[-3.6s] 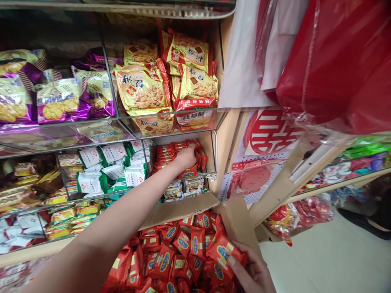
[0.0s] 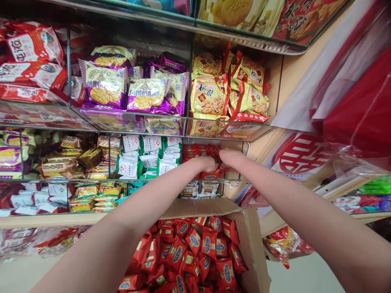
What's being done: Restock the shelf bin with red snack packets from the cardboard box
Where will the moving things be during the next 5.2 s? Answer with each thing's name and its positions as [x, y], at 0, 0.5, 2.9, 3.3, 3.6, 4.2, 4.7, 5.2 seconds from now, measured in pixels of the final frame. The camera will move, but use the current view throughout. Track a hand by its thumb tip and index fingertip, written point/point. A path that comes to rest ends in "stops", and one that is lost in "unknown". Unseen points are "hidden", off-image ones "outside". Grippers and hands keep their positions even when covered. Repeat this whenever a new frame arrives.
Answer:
left hand: [219, 169]/[216, 164] [217, 169]/[215, 166] [218, 164]/[217, 157] [219, 163]/[217, 155] [215, 170]/[214, 163] [215, 167]/[209, 158] stops

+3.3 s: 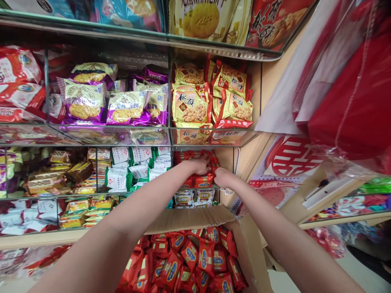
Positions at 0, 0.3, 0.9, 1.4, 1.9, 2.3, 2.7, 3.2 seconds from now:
red snack packet: hidden hidden hidden hidden hidden hidden [237, 285] [207, 277]
left hand: [213, 169]/[211, 161] [208, 178]/[207, 170] [208, 175]/[203, 165] [207, 177]/[202, 167] [207, 178]/[202, 167] [208, 177]/[206, 165] [203, 240]/[221, 232] [208, 291]/[213, 270]

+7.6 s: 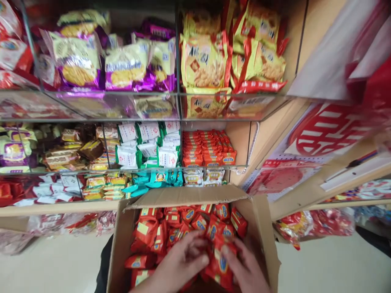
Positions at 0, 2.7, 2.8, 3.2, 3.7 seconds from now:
red snack packet: [220, 260] [201, 267] [201, 263] [207, 242] [209, 236]
left hand: [208, 256]/[207, 233] [197, 266]/[200, 251] [199, 263]/[202, 250] [199, 226]/[208, 228] [206, 249]/[202, 218]

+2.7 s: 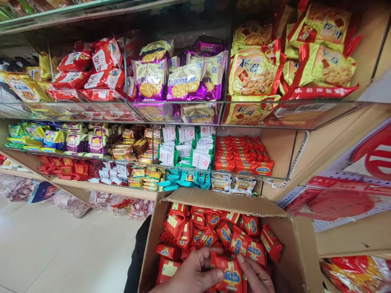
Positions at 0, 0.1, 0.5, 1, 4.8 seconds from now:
red snack packet: [228, 274] [229, 269] [238, 249] [239, 244] hidden
left hand: [224, 270]/[226, 258] [228, 268]/[229, 257] [230, 230]/[238, 235] [238, 256]/[232, 224] [268, 155]/[259, 150]

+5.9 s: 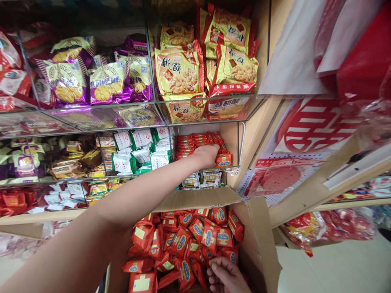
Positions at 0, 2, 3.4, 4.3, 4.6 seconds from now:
red snack packet: [224, 237] [224, 237] [224, 237] [210, 238] [202, 246]
left hand: [214, 164]/[218, 153] [218, 156]/[216, 145] [186, 164]/[186, 166] [184, 266]/[192, 256] [194, 259]/[198, 240]
right hand: [212, 263]/[210, 267] [209, 268]/[210, 270] [196, 163]/[192, 164] [208, 247]/[206, 220] [198, 255]/[204, 224]

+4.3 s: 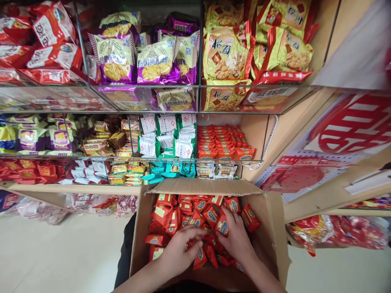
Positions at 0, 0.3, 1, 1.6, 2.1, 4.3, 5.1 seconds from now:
red snack packet: [223, 224] [221, 228] [226, 226] [209, 211] [214, 199] [205, 119] [205, 121]
red snack packet: hidden hidden hidden hidden hidden [208, 209] [209, 219]
left hand: [203, 243]/[210, 236] [218, 237]/[218, 221] [215, 218]/[220, 211] [214, 210]/[208, 194] [206, 186]/[205, 187] [169, 181]/[170, 184] [175, 212]/[181, 210]
right hand: [221, 230]/[220, 207] [219, 234]/[223, 209] [241, 212]/[235, 211] [214, 222]/[211, 209] [231, 194]/[229, 196] [213, 123]/[215, 123] [213, 223]/[209, 209]

